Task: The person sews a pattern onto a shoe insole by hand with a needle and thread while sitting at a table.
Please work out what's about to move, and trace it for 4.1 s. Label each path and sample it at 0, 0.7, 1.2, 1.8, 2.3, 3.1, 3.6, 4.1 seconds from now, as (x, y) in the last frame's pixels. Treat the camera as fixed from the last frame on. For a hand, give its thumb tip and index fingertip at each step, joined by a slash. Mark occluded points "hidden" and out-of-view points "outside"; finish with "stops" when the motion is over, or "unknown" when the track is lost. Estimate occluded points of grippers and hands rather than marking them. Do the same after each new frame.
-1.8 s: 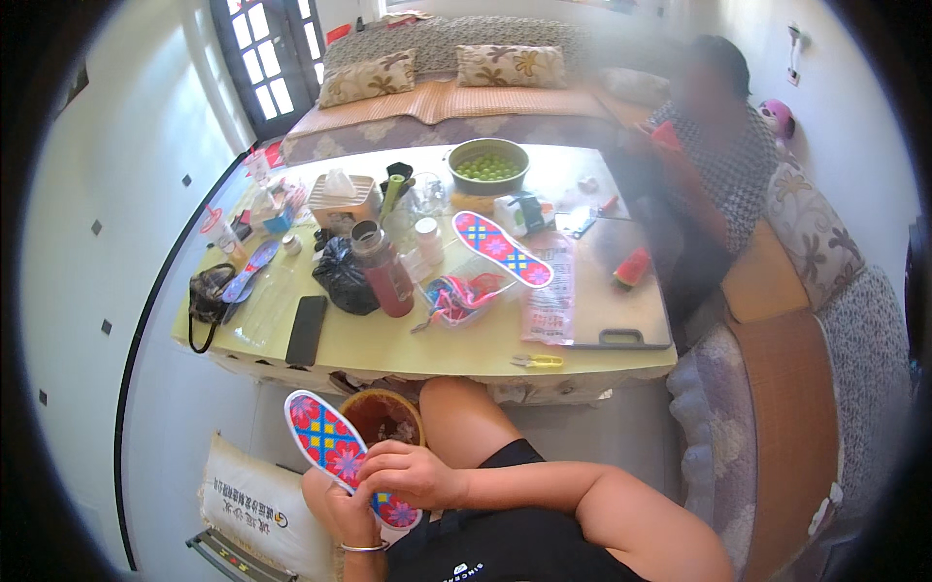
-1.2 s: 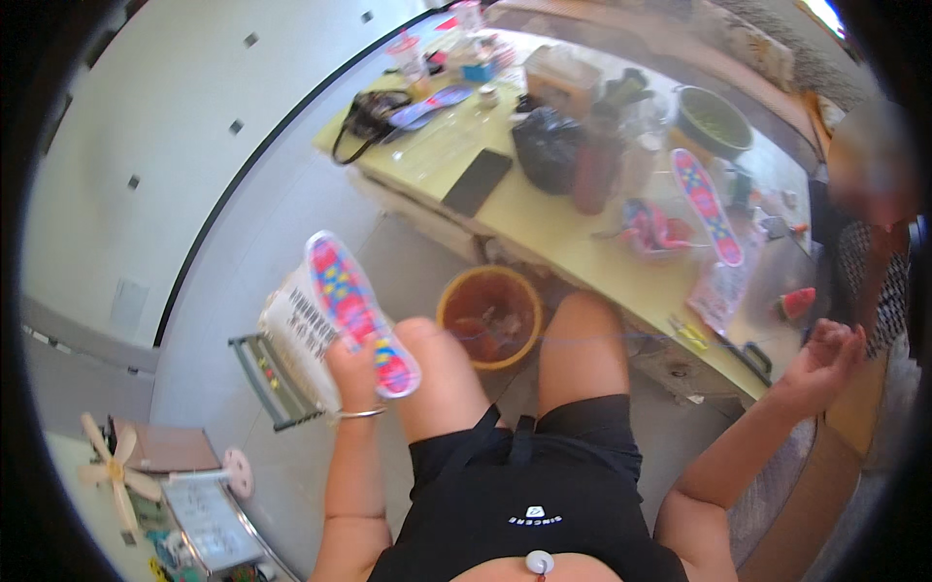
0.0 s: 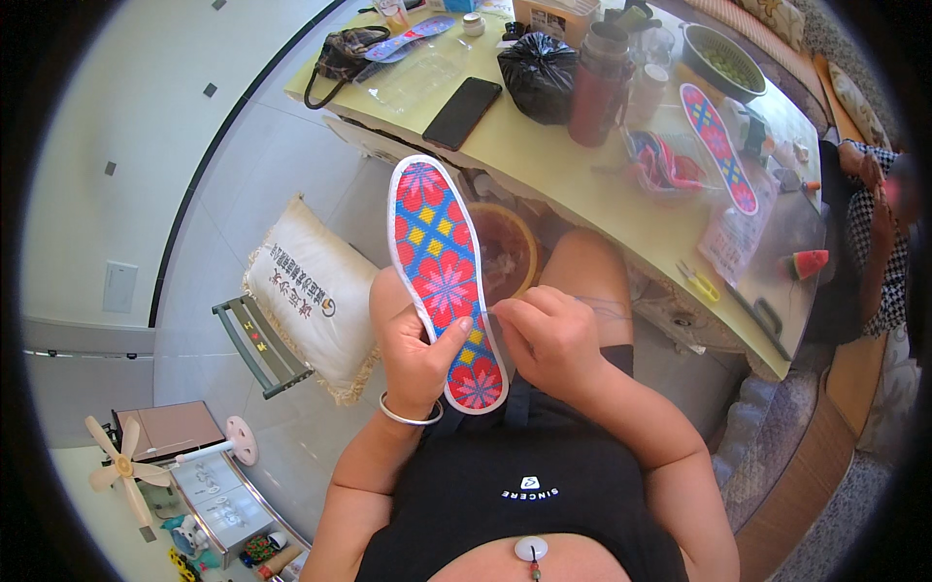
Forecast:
colorful embroidered insole: hidden (458, 278) (431, 273) (329, 258) (376, 260) (407, 264) (415, 262) (445, 269)
sewing needle with blue thread: (486, 310) (486, 303) (498, 286) (682, 240) (719, 245) (672, 551) (520, 282) (495, 324)
right hand: (504, 322)/(507, 316) (497, 318)/(501, 315) (513, 283)/(510, 281) (706, 228)/(704, 215) (745, 247)/(745, 226) unknown

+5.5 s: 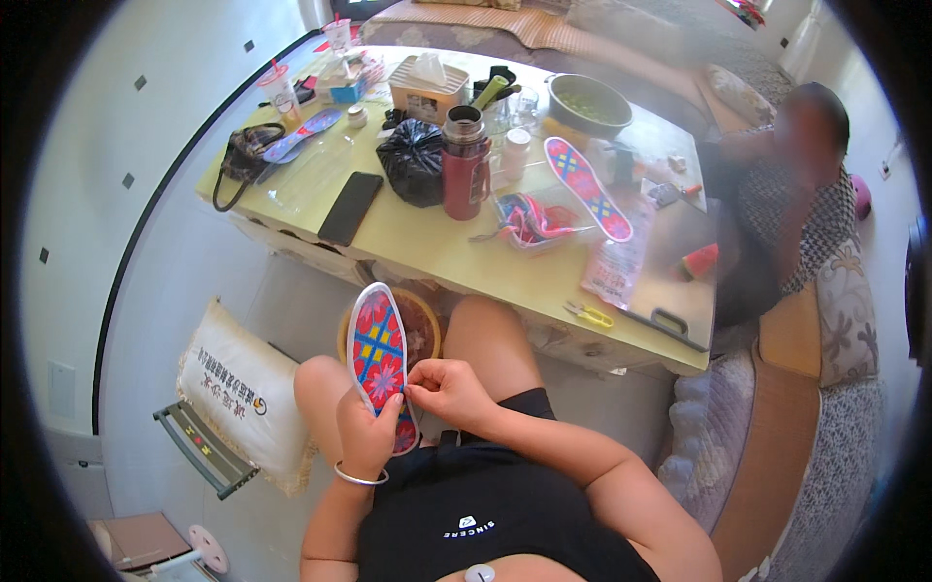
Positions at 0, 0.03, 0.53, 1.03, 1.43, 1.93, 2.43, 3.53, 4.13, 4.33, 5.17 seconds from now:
colorful embroidered insole: (382, 371) (384, 371) (393, 370) (390, 371) (387, 372) (384, 372) (376, 372) (353, 385) stops
sewing needle with blue thread: (406, 386) (407, 384) (406, 382) (404, 380) (403, 382) (404, 382) (410, 392) (357, 403) stops
left hand: (400, 394)/(395, 382) (400, 394)/(395, 382) (398, 397)/(393, 383) (396, 399)/(396, 386) (395, 399)/(394, 388) (399, 395)/(392, 383) (393, 394)/(372, 377) (326, 385)/(365, 350) (336, 385)/(367, 350) (333, 385)/(365, 347) (360, 384)/(358, 345)
right hand: (406, 388)/(409, 388) (407, 389)/(410, 389) (405, 387)/(408, 386) (404, 388)/(405, 385) (403, 389)/(405, 387) (404, 387)/(408, 386) (409, 390)/(411, 393) (371, 413)/(372, 408) stops

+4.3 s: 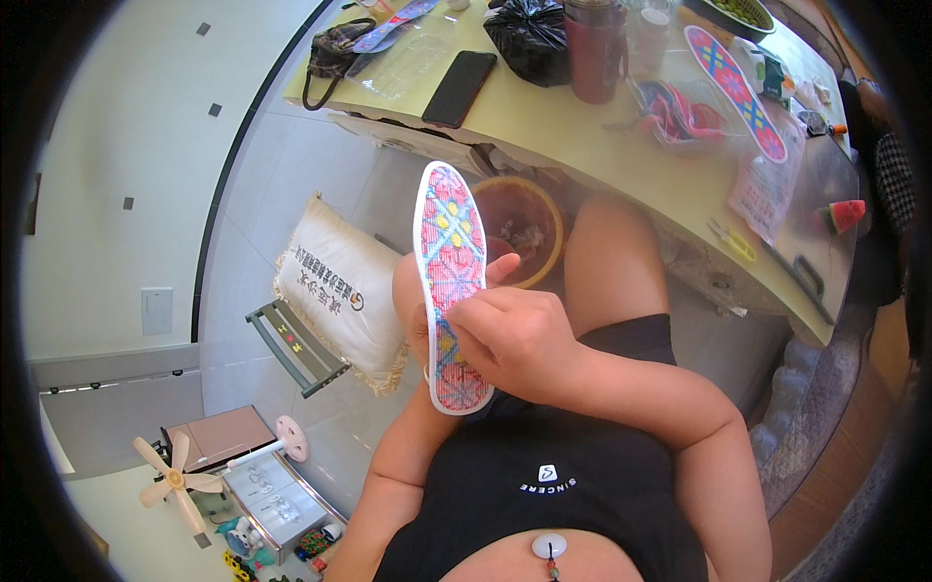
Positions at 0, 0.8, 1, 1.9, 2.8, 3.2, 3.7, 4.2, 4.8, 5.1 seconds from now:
colorful embroidered insole: (453, 287) (454, 286) (453, 286) (455, 286) (477, 282) (479, 283) (474, 297) (459, 300) stops
sewing needle with blue thread: (446, 311) (446, 312) (446, 312) (447, 310) (524, 306) (529, 309) (487, 317) (451, 322) stops
left hand: (424, 288)/(470, 242) (457, 290)/(461, 240) (455, 289)/(459, 240) (448, 286)/(462, 240) (499, 309)/(480, 264) (500, 315)/(480, 272) (457, 318)/(502, 285) (423, 300)/(487, 271) (422, 294)/(471, 260) (426, 294)/(467, 258)
right hand: (466, 326)/(465, 321) (466, 329)/(464, 322) (466, 329)/(464, 324) (468, 331)/(467, 325) (521, 304)/(519, 308) (526, 308)/(517, 306) (504, 324)/(497, 320) (468, 335)/(464, 328) stops

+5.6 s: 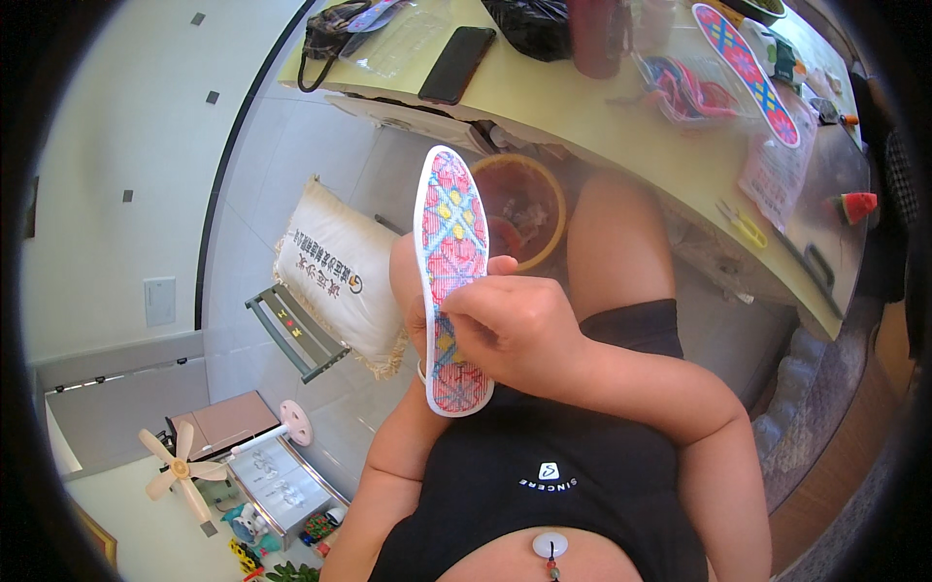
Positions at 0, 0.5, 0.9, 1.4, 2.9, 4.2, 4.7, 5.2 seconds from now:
colorful embroidered insole: (453, 279) (468, 284) (469, 282) (469, 297) (461, 293) (479, 282) stops
sewing needle with blue thread: (443, 304) (520, 301) (521, 301) (467, 313) (449, 308) (532, 303) stops
left hand: (428, 275)/(474, 243) (488, 311)/(472, 272) (488, 313)/(469, 275) (456, 306)/(485, 317) (446, 297)/(478, 290) (503, 320)/(483, 274) stops
right hand: (459, 318)/(454, 309) (516, 301)/(512, 302) (515, 302)/(510, 303) (475, 320)/(476, 315) (463, 315)/(462, 310) (524, 304)/(516, 301) (532, 311)/(523, 311) (531, 311)/(523, 309)

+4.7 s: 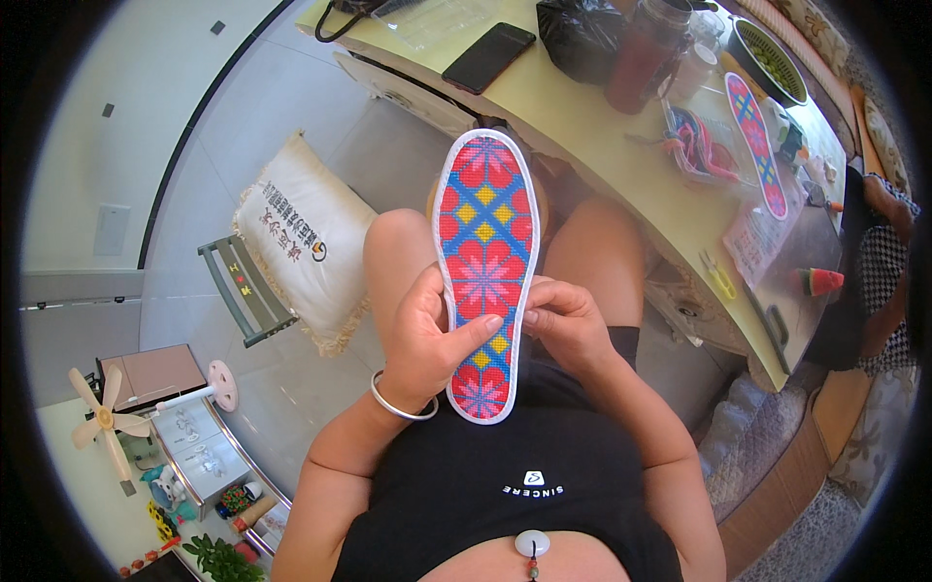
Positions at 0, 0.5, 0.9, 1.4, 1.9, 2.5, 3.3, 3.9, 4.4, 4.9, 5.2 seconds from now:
colorful embroidered insole: (484, 275) (481, 275) (485, 276) (485, 276) (484, 277) (483, 276) (475, 271) (364, 228) (379, 234) (446, 254) (448, 253)
sewing needle with blue thread: (526, 310) (523, 310) (525, 312) (525, 313) (525, 313) (523, 311) (507, 274) (866, 276) (864, 289) (492, 291) (494, 290)
left hand: (500, 317)/(488, 269) (498, 316)/(485, 268) (499, 321)/(488, 268) (500, 320)/(489, 270) (498, 321)/(488, 273) (500, 322)/(489, 269) (501, 324)/(499, 288) (383, 260)/(379, 246) (404, 267)/(402, 256) (475, 305)/(472, 280) (476, 308)/(474, 282)
right hand: (524, 314)/(516, 311) (523, 313)/(515, 310) (521, 312)/(512, 311) (522, 317)/(512, 313) (525, 317)/(516, 315) (520, 311)/(514, 307) (526, 301)/(522, 284) (878, 305)/(884, 298) (856, 305)/(864, 290) (510, 306)/(513, 300) (514, 303)/(513, 298)

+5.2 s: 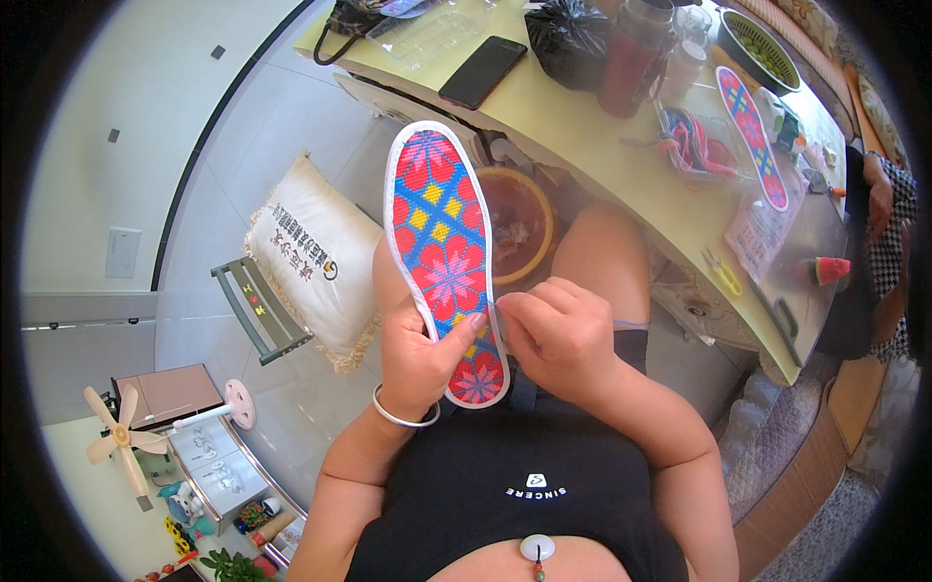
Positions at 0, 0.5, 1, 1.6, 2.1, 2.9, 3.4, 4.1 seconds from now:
colorful embroidered insole: (450, 268) (465, 267) (443, 270) (319, 254) (368, 281) (427, 285) (438, 284) (461, 274)
sewing needle with blue thread: (495, 301) (501, 296) (500, 309) (726, 237) (689, 237) (427, 322) (437, 318) (508, 303)
left hand: (480, 319)/(476, 294) (486, 321)/(479, 282) (477, 318)/(472, 280) (339, 287)/(344, 262) (348, 295)/(378, 291) (407, 284)/(444, 277) (425, 298)/(460, 290) (478, 310)/(469, 270)
right hand: (516, 312)/(514, 308) (507, 308)/(507, 294) (508, 303)/(497, 303) (763, 225)/(767, 223) (700, 240)/(702, 225) (451, 334)/(446, 326) (462, 325)/(456, 321) (508, 304)/(503, 297)

